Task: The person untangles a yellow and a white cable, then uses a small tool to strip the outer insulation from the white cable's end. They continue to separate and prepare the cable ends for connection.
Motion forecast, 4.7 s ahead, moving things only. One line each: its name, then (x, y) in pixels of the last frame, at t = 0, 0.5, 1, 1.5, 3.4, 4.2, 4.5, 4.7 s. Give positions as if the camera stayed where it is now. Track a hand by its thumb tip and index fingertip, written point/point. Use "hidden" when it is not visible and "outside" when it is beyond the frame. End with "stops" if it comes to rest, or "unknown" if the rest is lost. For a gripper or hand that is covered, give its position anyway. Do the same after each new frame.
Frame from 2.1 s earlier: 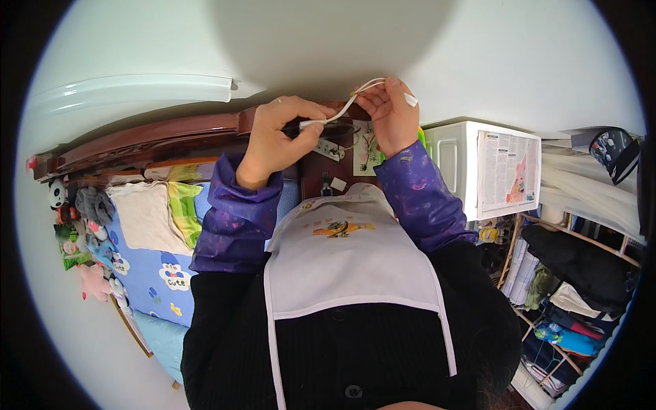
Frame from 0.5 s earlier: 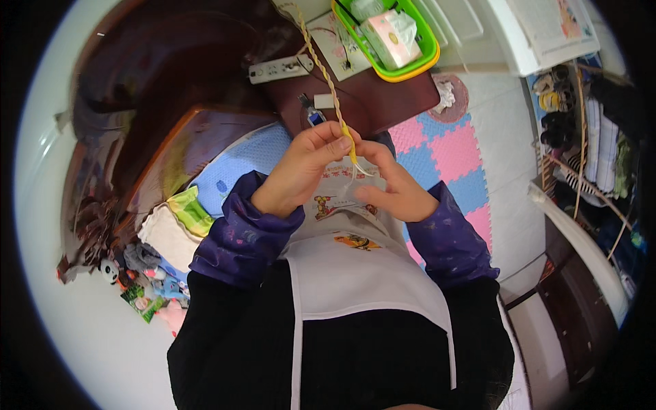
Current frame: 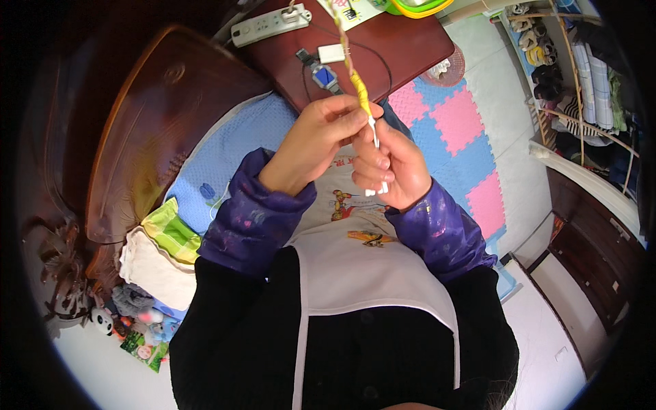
twisted yellow-red cord spliced to white cable ends: (371, 121) (347, 84) (360, 121) (364, 122) (377, 60) (423, 98) (429, 97) (432, 96)
strip of yellow tape: (362, 94) (346, 76) (356, 92) (359, 93) (391, 91) (418, 87) (425, 88) (427, 87)
left hand: (365, 114)/(379, 115) (351, 106)/(349, 107) (337, 91)/(375, 70) (357, 108)/(365, 109) (364, 70)/(360, 66) (265, 46)/(246, 34) (273, 38)/(257, 24) (295, 28)/(285, 16)
right hand: (386, 120)/(370, 139) (353, 114)/(356, 108) (369, 116)/(351, 123) (371, 120)/(360, 131) (382, 106)/(382, 105) (430, 102)/(424, 102) (435, 102)/(429, 101) (438, 100)/(432, 101)

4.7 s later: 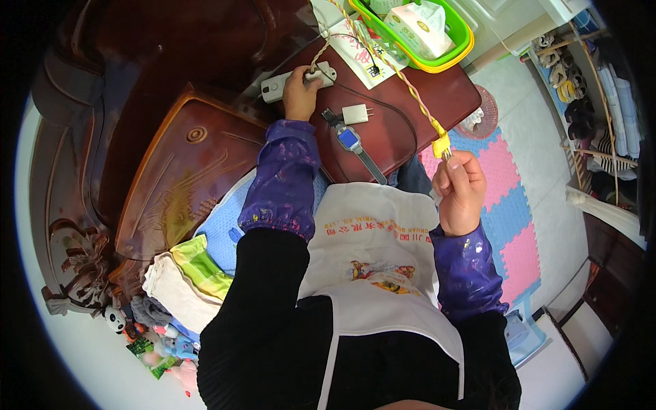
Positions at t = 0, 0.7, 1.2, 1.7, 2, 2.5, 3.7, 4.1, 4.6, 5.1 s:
twisted yellow-red cord spliced to white cable ends: (446, 155) (436, 152) (407, 158) (394, 173) (387, 172) (389, 173) (396, 169) (397, 158) (399, 161) (402, 166)
strip of yellow tape: (441, 145) (430, 141) (401, 146) (378, 151) (388, 147) (380, 149) (384, 150) (373, 163) (420, 152) (406, 136)
left hand: (321, 81)/(310, 69) (319, 68)/(312, 61) (362, 140)/(368, 131) (376, 170)/(375, 161) (358, 143)/(382, 134) (374, 150)/(379, 151) (377, 146)/(386, 141) (368, 157)/(371, 156) (398, 176)/(403, 168) (384, 142)/(395, 135)
right hand: (452, 158)/(447, 160) (444, 156)/(437, 160) (413, 168)/(406, 162) (379, 163)/(382, 150) (391, 150)/(376, 159) (392, 163)/(381, 170) (396, 152)/(390, 158) (391, 159)/(398, 158) (405, 143)/(399, 141) (416, 133)/(395, 159)

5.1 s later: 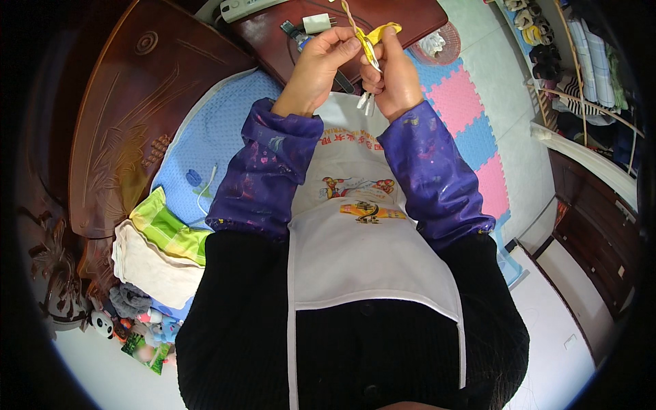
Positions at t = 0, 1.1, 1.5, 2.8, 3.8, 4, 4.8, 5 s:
twisted yellow-red cord spliced to white cable ends: (374, 65) (376, 62) (363, 44) (372, 50) (370, 49) (376, 51) (373, 45) (367, 42)
strip of yellow tape: (377, 35) (370, 82) (348, 48) (331, 55) (326, 54) (331, 45) stops
left hand: (354, 39)/(365, 35) (366, 59)/(363, 56) (345, 56)/(341, 56) (341, 48)/(348, 42) (325, 52)/(335, 47) (322, 55)/(328, 49) (322, 37)/(339, 24) (319, 36)/(338, 26)
right hand: (387, 32)/(367, 57) (361, 56)/(368, 46) (362, 53)/(364, 45) (376, 52)/(372, 36) (371, 56)/(359, 43) (362, 55)/(363, 49) (353, 57)/(364, 51) (360, 51)/(364, 51)

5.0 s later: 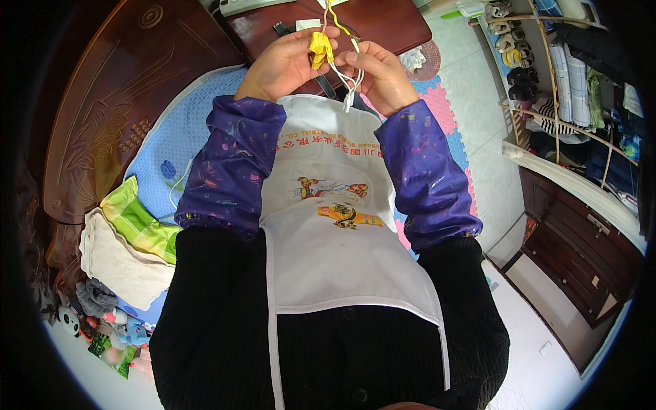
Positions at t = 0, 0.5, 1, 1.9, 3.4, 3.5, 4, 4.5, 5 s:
twisted yellow-red cord spliced to white cable ends: (357, 49) (361, 46) (356, 47) (343, 48) (345, 40) (349, 37) (351, 45) stops
strip of yellow tape: (320, 48) (305, 49) (304, 51) (310, 44) (302, 40) stops
left hand: (312, 39)/(332, 31) (302, 35)/(318, 35) (300, 40)/(317, 35) (317, 73)/(328, 53) (315, 70)/(322, 60) (310, 65)/(318, 57) (309, 70)/(315, 63) (296, 60)/(307, 60) (298, 60)/(313, 60)
right hand: (349, 57)/(353, 57) (361, 51)/(358, 50) (356, 53)/(354, 53) (346, 103)/(350, 85) (356, 68)/(351, 65) (361, 63)/(355, 63) (359, 61)/(347, 48) (362, 59)/(348, 51) (361, 66)/(349, 54)

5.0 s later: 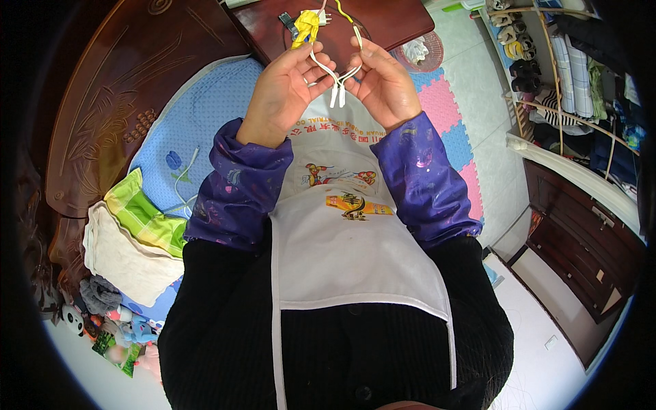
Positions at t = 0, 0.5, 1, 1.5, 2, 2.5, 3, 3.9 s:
twisted yellow-red cord spliced to white cable ends: (358, 37) (358, 37) (348, 43) (348, 28) (365, 51) (349, 47) (354, 40) (331, 48)
strip of yellow tape: (305, 27) (311, 29) (321, 30) (298, 19) (371, 44) (356, 38) (321, 57) (338, 44)
left hand: (306, 46)/(320, 47) (309, 49)/(327, 48) (311, 24)/(326, 20) (295, 28)/(280, 3) (338, 27)/(355, 28) (337, 30)/(344, 24) (317, 53)/(330, 38) (327, 44)/(337, 32)
right hand: (367, 52)/(355, 41) (362, 52)/(351, 42) (339, 54)/(331, 55) (329, 41)/(356, 10) (369, 44)/(370, 43) (348, 39)/(352, 36) (352, 44)/(357, 31) (337, 42)/(336, 46)

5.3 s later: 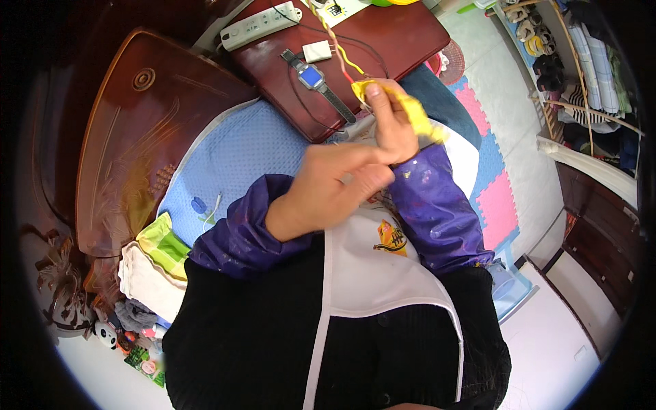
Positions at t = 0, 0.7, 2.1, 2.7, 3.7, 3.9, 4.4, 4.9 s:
twisted yellow-red cord spliced to white cable ends: (363, 84) (357, 100) (351, 94) (348, 93) (354, 89) (354, 99) (350, 103) (345, 94)
strip of yellow tape: (408, 108) (349, 74) (334, 104) (326, 113) (382, 101) (374, 89) (380, 104) (516, 67)
left hand: (373, 158)/(385, 135) (343, 98)/(344, 91) (333, 128)/(330, 123) (318, 134)/(314, 131) (332, 102)/(328, 98) (317, 97)/(320, 99) (333, 94)/(348, 91) (328, 88)/(354, 94)
right hand: (366, 91)/(361, 91) (352, 91)/(352, 104) (343, 126)/(344, 110) (339, 121)/(340, 106) (367, 96)/(364, 97) (383, 88)/(375, 90) (386, 104)/(378, 104) (501, 65)/(505, 66)

